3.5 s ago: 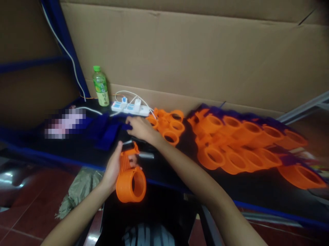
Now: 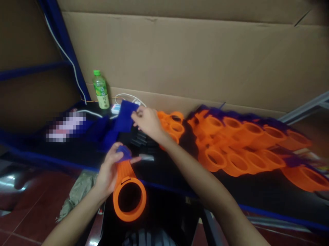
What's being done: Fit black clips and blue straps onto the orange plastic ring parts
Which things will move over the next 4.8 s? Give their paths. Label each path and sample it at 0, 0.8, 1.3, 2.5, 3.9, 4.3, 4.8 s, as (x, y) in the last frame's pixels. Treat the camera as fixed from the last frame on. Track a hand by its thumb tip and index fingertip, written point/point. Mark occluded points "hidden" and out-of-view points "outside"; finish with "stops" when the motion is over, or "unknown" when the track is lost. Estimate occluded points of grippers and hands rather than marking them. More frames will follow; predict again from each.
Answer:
orange plastic ring part: (129, 191) (142, 172) (141, 178) (137, 170) (190, 119) (184, 124) (185, 126)
small blue clip: (123, 152) (130, 140) (130, 149) (131, 187) hidden hidden hidden
blue strap piece: (126, 116) (142, 145) (148, 159) (155, 177) (190, 107) (180, 113) (183, 114)
left hand: (122, 153)/(121, 145) (133, 138)/(126, 128) (131, 151)/(127, 130) (141, 205)/(142, 151) (149, 154)/(153, 145) (153, 157)/(159, 152) (158, 162)/(163, 157)
right hand: (133, 114)/(134, 117) (147, 156)/(149, 150) (148, 168)/(150, 157) (150, 196)/(156, 176) (187, 122)/(197, 107) (181, 123)/(189, 113) (180, 123)/(186, 122)

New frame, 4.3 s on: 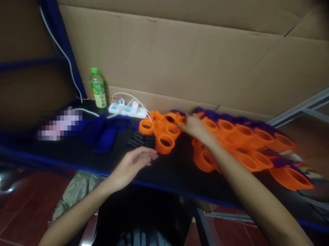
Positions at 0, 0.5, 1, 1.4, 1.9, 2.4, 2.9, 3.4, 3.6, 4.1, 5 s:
orange plastic ring part: (169, 118) (169, 118) (171, 115) (166, 107) (128, 164) (129, 173) (131, 181) (138, 182) (126, 184) (122, 178) (131, 181)
thin silver metal strip: hidden hidden hidden hidden hidden (140, 157) (143, 148) (133, 146) (128, 147) (123, 142) (126, 144)
black clip: hidden hidden hidden hidden hidden hidden hidden hidden hidden (135, 140) (128, 148)
left hand: (151, 157)/(157, 152) (155, 162)/(161, 157) (155, 162)/(161, 160) (147, 152)/(149, 140) (121, 139)/(134, 133) (132, 145)/(136, 139) (139, 152)/(141, 148) (136, 154)/(138, 146) (130, 148)/(133, 147) (119, 144)/(126, 144) (121, 145)/(129, 144)
right hand: (178, 123)/(186, 114) (178, 123)/(183, 123) (170, 116)/(170, 110) (175, 114)/(176, 106) (150, 159)/(147, 158) (149, 159)/(148, 161) (152, 149)/(150, 152) (140, 146)/(138, 146) (136, 144)/(131, 145) (133, 145)/(132, 143) (134, 150)/(125, 148)

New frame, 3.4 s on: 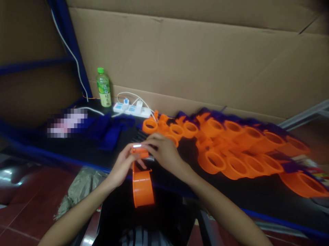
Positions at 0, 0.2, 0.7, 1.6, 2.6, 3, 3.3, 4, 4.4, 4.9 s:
orange plastic ring part: (142, 180) (131, 181) (128, 176) (137, 178) (127, 177) (131, 174) (132, 175) (131, 178) (126, 177) (131, 176)
thin silver metal strip: (137, 146) (132, 146) (127, 141) (130, 143) (126, 140) (127, 139) (128, 139) (130, 141) stops
black clip: hidden hidden (138, 139) (132, 147) (127, 144) (128, 143) (129, 143) (131, 145) stops
small blue clip: hidden hidden hidden hidden hidden (137, 130) (139, 140) (140, 140) (140, 148) (140, 147)
left hand: (140, 153)/(142, 145) (134, 147)/(137, 146) (123, 142)/(130, 143) (125, 144)/(133, 143) (124, 142)/(127, 146) (124, 141)/(130, 140) (125, 142)/(128, 144) (128, 142)/(132, 145) stops
right hand: (144, 145)/(141, 146) (140, 143)/(135, 144) (137, 144)/(136, 142) (138, 149)/(129, 147) (124, 125)/(126, 124) (136, 128)/(135, 129) (140, 143)/(135, 138) (143, 145)/(137, 132) (141, 151)/(135, 142) (141, 151)/(136, 141)

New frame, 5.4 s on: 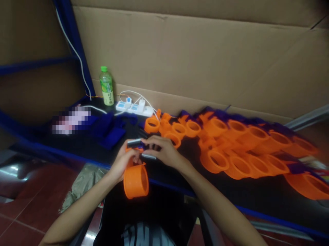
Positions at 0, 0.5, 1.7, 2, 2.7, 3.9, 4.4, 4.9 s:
orange plastic ring part: (135, 176) (138, 178) (144, 183) (143, 185) (144, 189) (146, 188) (144, 191) (139, 192)
thin silver metal strip: (134, 141) (133, 142) (135, 147) (137, 149) (136, 147) (140, 152) stops
black clip: (134, 145) (133, 146) (136, 152) (137, 153) (137, 152) (141, 157) stops
small blue clip: (142, 147) (142, 147) (146, 155) (147, 157) (147, 156) (151, 162) stops
left hand: (140, 149)/(138, 142) (140, 148)/(137, 144) (142, 155)/(136, 148) (144, 156)/(138, 149) (144, 155)/(139, 148) (146, 161)/(142, 151) (147, 163)/(143, 149) (149, 166)/(148, 150)
right hand: (144, 152)/(141, 141) (146, 153)/(141, 140) (149, 159)/(146, 149) (151, 160)/(150, 153) (151, 160)/(149, 151) (154, 166)/(153, 157) (153, 165)/(152, 152) (148, 155)/(147, 156)

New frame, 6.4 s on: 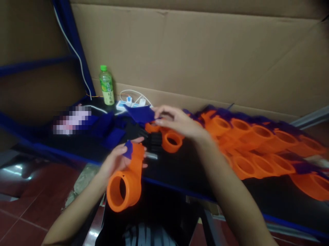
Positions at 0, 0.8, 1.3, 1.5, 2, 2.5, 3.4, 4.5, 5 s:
orange plastic ring part: (127, 182) (132, 174) (138, 164) (139, 163) (138, 164) (140, 165) (146, 165) hidden (197, 119)
thin silver metal strip: hidden hidden (124, 143) (125, 140) (125, 141) (130, 145) (138, 162) hidden hidden
small blue clip: (128, 150) (122, 146) (128, 154) (128, 152) (128, 152) (133, 158) (140, 178) hidden hidden
blue strap piece: (140, 114) (167, 143) (182, 136) (171, 143) (148, 152) (148, 155) (157, 173) (184, 109) (193, 105)
left hand: (128, 146)/(141, 138) (125, 143)/(132, 131) (131, 152)/(129, 131) (129, 149)/(128, 131) (133, 151)/(126, 132) (138, 157)/(122, 128) (155, 185)/(140, 138) (145, 154)/(128, 128) (147, 155)/(138, 136)
right hand: (155, 122)/(157, 120) (182, 146)/(178, 116) (205, 139)/(187, 111) (166, 152)/(167, 116) (144, 163)/(144, 138) (144, 167)/(145, 141) (154, 159)/(152, 153) (185, 139)/(193, 115) (193, 118)/(200, 109)

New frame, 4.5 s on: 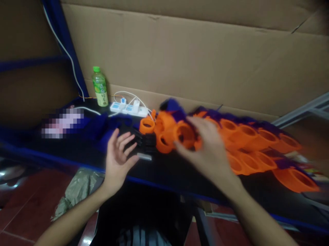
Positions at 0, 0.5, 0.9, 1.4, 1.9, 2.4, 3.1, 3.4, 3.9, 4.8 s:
blue strap piece: (175, 109) (186, 106) stops
orange plastic ring part: (173, 129) (173, 129) (173, 129) (173, 129) (173, 127) (172, 107) (124, 163) (125, 165) (125, 175) (124, 168)
thin silver metal strip: hidden hidden hidden hidden hidden hidden (142, 156) (143, 157) (139, 144) (128, 136)
left hand: (138, 155)/(121, 129) (141, 156)/(132, 137) (141, 156)/(134, 139) (140, 155)/(134, 139) (140, 155)/(134, 140) (136, 150)/(134, 139) (119, 139)/(118, 131) (122, 139)/(124, 133) (135, 147)/(135, 140) (126, 139)/(127, 136)
right hand: (178, 138)/(185, 116) (186, 119)/(192, 110) (186, 120)/(192, 109) (184, 119)/(191, 107) (177, 135)/(167, 125) (176, 120)/(171, 107) (147, 160)/(143, 154) (148, 159)/(148, 162) (144, 145)/(142, 145) (156, 151)/(152, 150)

